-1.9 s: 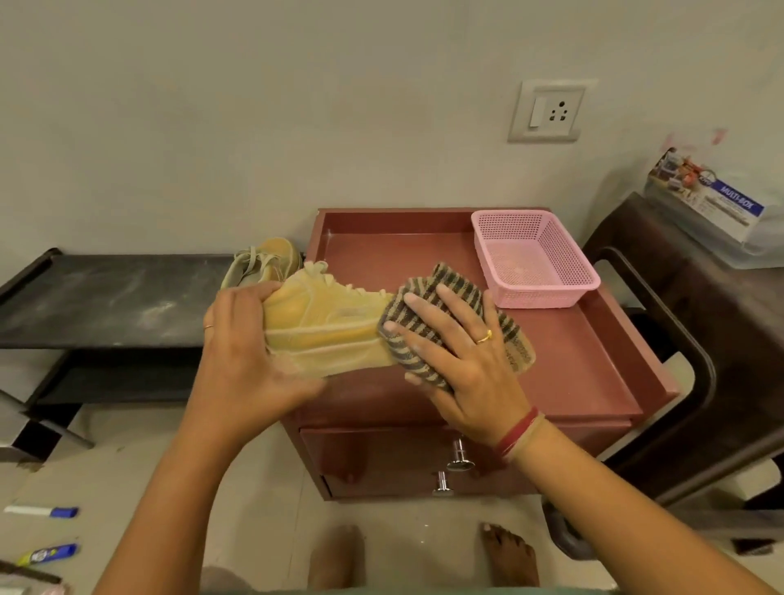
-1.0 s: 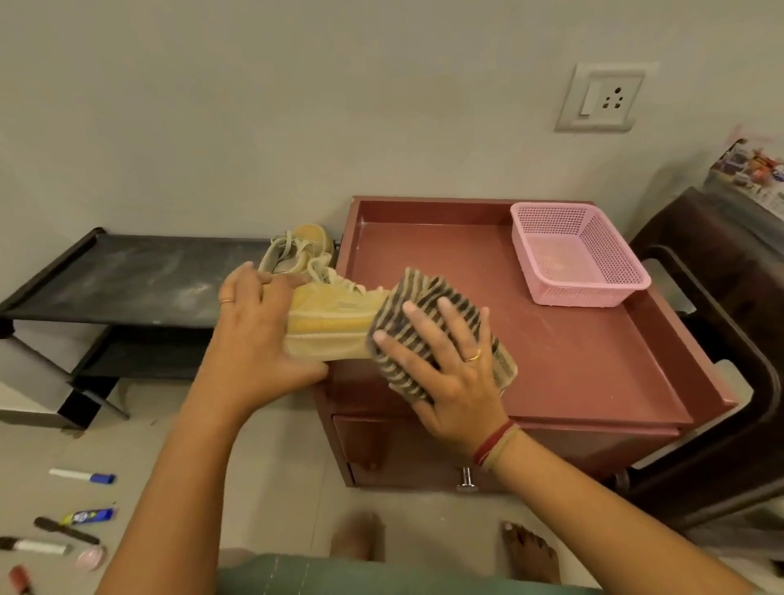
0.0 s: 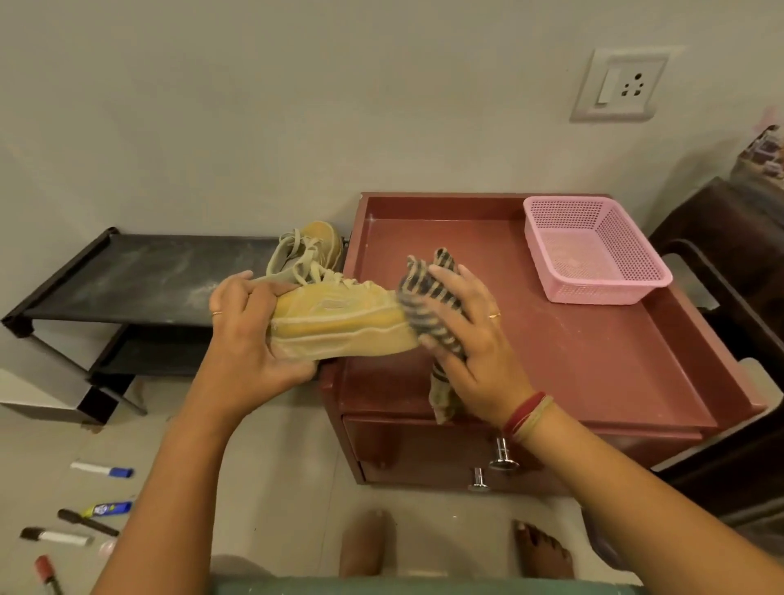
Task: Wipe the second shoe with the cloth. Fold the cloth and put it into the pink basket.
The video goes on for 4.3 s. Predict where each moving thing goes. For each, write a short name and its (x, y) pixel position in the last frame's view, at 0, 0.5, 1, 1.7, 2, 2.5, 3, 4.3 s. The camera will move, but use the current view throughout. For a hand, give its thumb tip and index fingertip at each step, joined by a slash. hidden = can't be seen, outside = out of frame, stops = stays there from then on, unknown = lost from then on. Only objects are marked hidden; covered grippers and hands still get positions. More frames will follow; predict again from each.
yellow sneaker: (350, 319) (351, 315) (355, 317) (351, 305) (268, 278) (228, 256) (246, 263) (255, 269)
striped checked cloth: (435, 325) (466, 308) (455, 370) (510, 357) (488, 363) (467, 344) (467, 344) (496, 327)
left hand: (320, 364)/(297, 289) (317, 363)/(282, 271) (320, 366)/(286, 281) (300, 380)/(257, 273) (283, 355)/(201, 288) (244, 309)/(188, 261) (262, 314)/(234, 269) (439, 321)/(429, 274)
right hand: (420, 328)/(409, 290) (454, 312)/(441, 264) (465, 281)/(443, 287) (441, 384)/(441, 336) (430, 390)/(431, 376) (414, 372)/(399, 335) (411, 364)/(394, 327) (520, 285)/(487, 282)

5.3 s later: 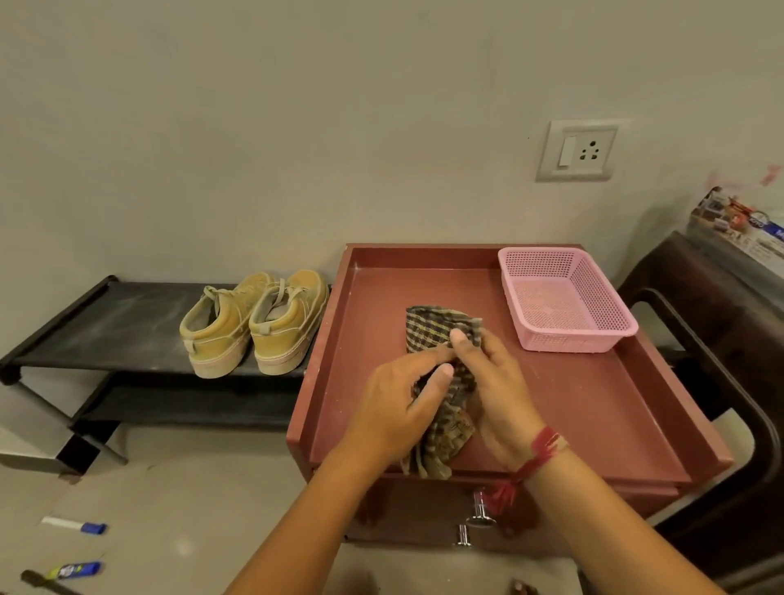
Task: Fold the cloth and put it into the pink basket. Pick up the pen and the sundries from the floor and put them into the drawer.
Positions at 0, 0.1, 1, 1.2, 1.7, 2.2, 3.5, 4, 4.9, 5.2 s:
striped checked cloth: (443, 374) (451, 383) (459, 379) (453, 367) (471, 392) (466, 381) (535, 307) (551, 294) stops
left hand: (450, 364)/(460, 344) (450, 359)/(457, 344) (432, 338)/(435, 336) (405, 315)/(405, 313) (450, 354)/(471, 336) (430, 344)/(443, 345) (521, 330)/(501, 263) (553, 316)/(543, 281) (515, 350)/(512, 302) (378, 428)/(384, 413)
right hand: (456, 326)/(442, 328) (471, 335)/(452, 336) (493, 331)/(477, 327) (481, 331)/(479, 319) (486, 329)/(461, 339) (504, 324)/(478, 323) (561, 305)/(564, 245) (572, 299)/(562, 261) (605, 307)/(588, 299) (583, 416)/(568, 410)

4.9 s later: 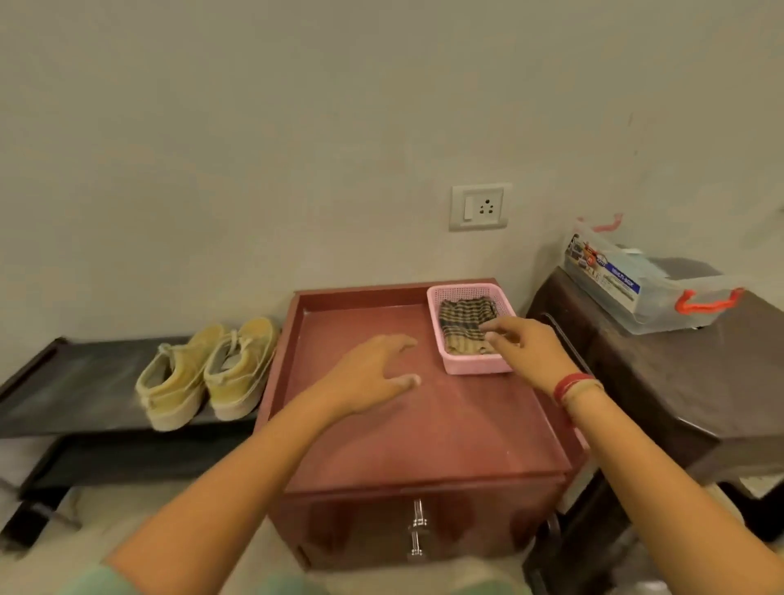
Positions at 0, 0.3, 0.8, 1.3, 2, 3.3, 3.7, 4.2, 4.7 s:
white marker with blue cap: outside outside outside outside outside (23, 594) outside outside outside
left hand: (421, 375)/(420, 336) (317, 448)/(322, 436) (229, 471)/(232, 450) outside unknown
right hand: (489, 335)/(478, 329) (472, 420)/(460, 417) (417, 473)/(394, 459) (430, 435)/(416, 442) outside outside/(28, 589) outside outside outside

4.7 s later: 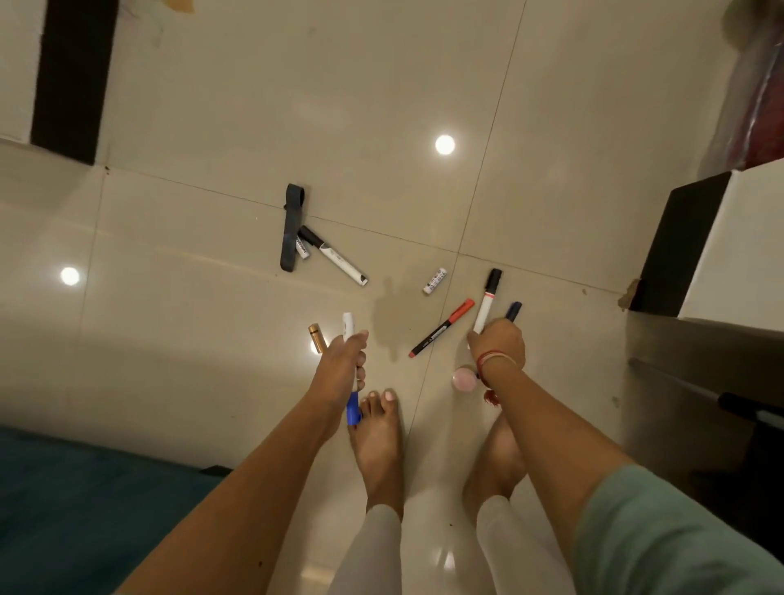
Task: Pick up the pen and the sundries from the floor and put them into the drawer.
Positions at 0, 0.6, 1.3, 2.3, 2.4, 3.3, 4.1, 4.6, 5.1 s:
white marker with blue cap: (350, 369) (371, 376) (345, 372) (346, 395) (353, 400) hidden hidden hidden hidden
white marker with black cap and red band: (486, 304) (360, 346) (332, 342) (336, 372) (340, 374) (262, 367) (212, 497) hidden hidden
black marker with red cap: (442, 328) (442, 328) (377, 346) (349, 369) (356, 366) (274, 353) (264, 436) hidden hidden
dark blue pen: (510, 319) (510, 319) (510, 319) (491, 325) (451, 340) (261, 360) (214, 481) hidden hidden
white marker with black cap: (333, 255) (333, 255) (333, 255) (333, 255) (333, 255) (333, 255) (296, 428) hidden hidden
left hand: (364, 330)/(364, 346) (382, 303)/(376, 318) (386, 311)/(352, 315) (377, 341)/(369, 345) (381, 337)/(371, 343) (286, 328)/(273, 339) (296, 430)/(285, 428) unknown
right hand: (473, 328)/(483, 334) (421, 357)/(416, 370) (375, 363)/(381, 352) (476, 350)/(476, 347) (448, 371)/(449, 367) (349, 294)/(361, 276) (302, 555)/(297, 550) unknown

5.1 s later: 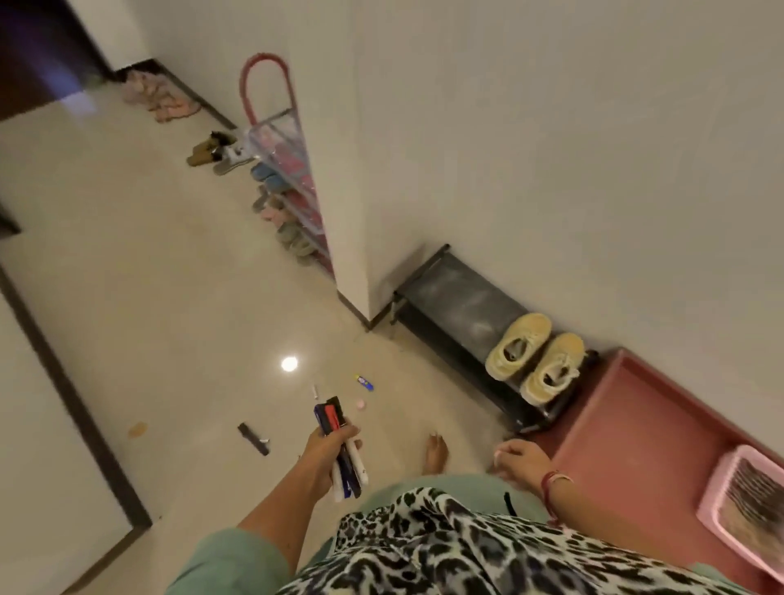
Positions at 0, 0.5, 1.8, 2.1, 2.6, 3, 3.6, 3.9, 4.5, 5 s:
white marker with blue cap: (347, 472) hidden (634, 564) (645, 575) (660, 584) (663, 589) (663, 584) (660, 585) (656, 589) (645, 576)
white marker with black cap and red band: (333, 456) (492, 489) (540, 541) (547, 546) (566, 565) (574, 571) (572, 560) (574, 567) (576, 577) (565, 560)
black marker with red cap: (339, 442) (580, 509) (641, 550) (656, 561) (675, 586) (681, 593) (677, 582) (676, 586) (676, 594) outside
dark blue pen: (336, 450) (511, 493) (566, 540) (576, 546) (601, 571) (610, 578) (601, 564) (605, 570) (599, 574) (585, 559)
white marker with black cap: (350, 442) (515, 494) (574, 544) (586, 551) (617, 584) outside outside outside outside outside
red-brown drawer with metal knob: hidden (661, 575) (596, 559) (604, 577) (600, 591) (609, 590) stops
left hand: (358, 431)/(353, 428) (525, 490)/(515, 487) (563, 533)/(557, 536) (572, 544)/(568, 544) (592, 578)/(596, 578) (606, 587)/(607, 586) (603, 564)/(590, 565) (603, 576)/(600, 572) (595, 578)/(596, 582) (584, 560)/(586, 553)
right hand: (499, 464)/(495, 462) outside (590, 551)/(584, 557) outside outside (635, 593)/(635, 592) outside outside (600, 569)/(603, 566) outside

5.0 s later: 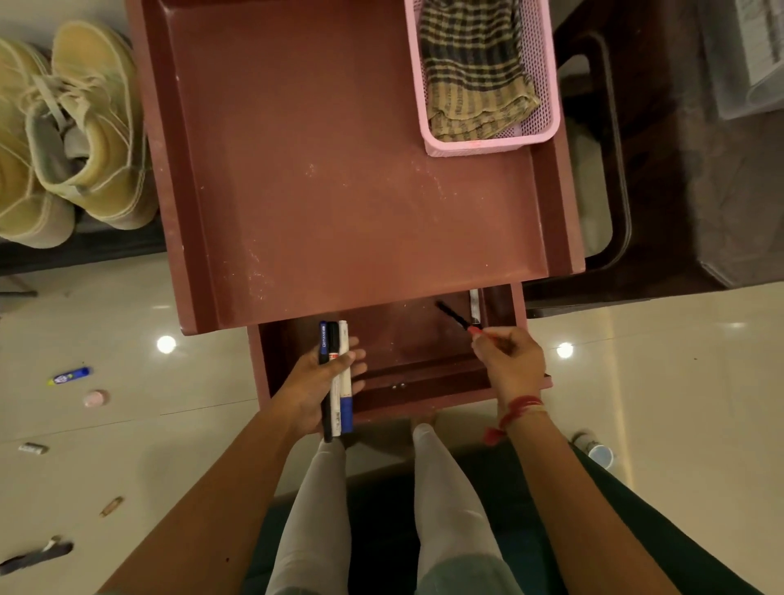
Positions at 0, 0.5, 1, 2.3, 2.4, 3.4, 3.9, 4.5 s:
white marker with blue cap: (345, 375) (348, 380) (355, 360) (440, 313) stops
white marker with black cap and red band: (334, 379) (338, 384) (347, 372) (359, 372) (365, 370) (444, 317) (452, 314) (452, 323)
dark blue pen: (325, 380) (329, 386) (338, 374) (351, 373) (356, 371) (331, 373) (336, 368) (380, 336)
left hand: (355, 354)/(358, 338) (357, 360)/(357, 343) (363, 356)/(369, 336) (353, 342)/(375, 338) (359, 342)/(379, 338) (335, 348)/(350, 341) (340, 340)/(351, 339) (359, 324)/(370, 327)
right hand: (476, 334)/(481, 334) (477, 321)/(478, 320) (409, 337)/(413, 336) (398, 352)/(403, 348) (365, 379)/(372, 373) (438, 324)/(439, 312) (450, 321)/(466, 318) (375, 349)/(377, 344)

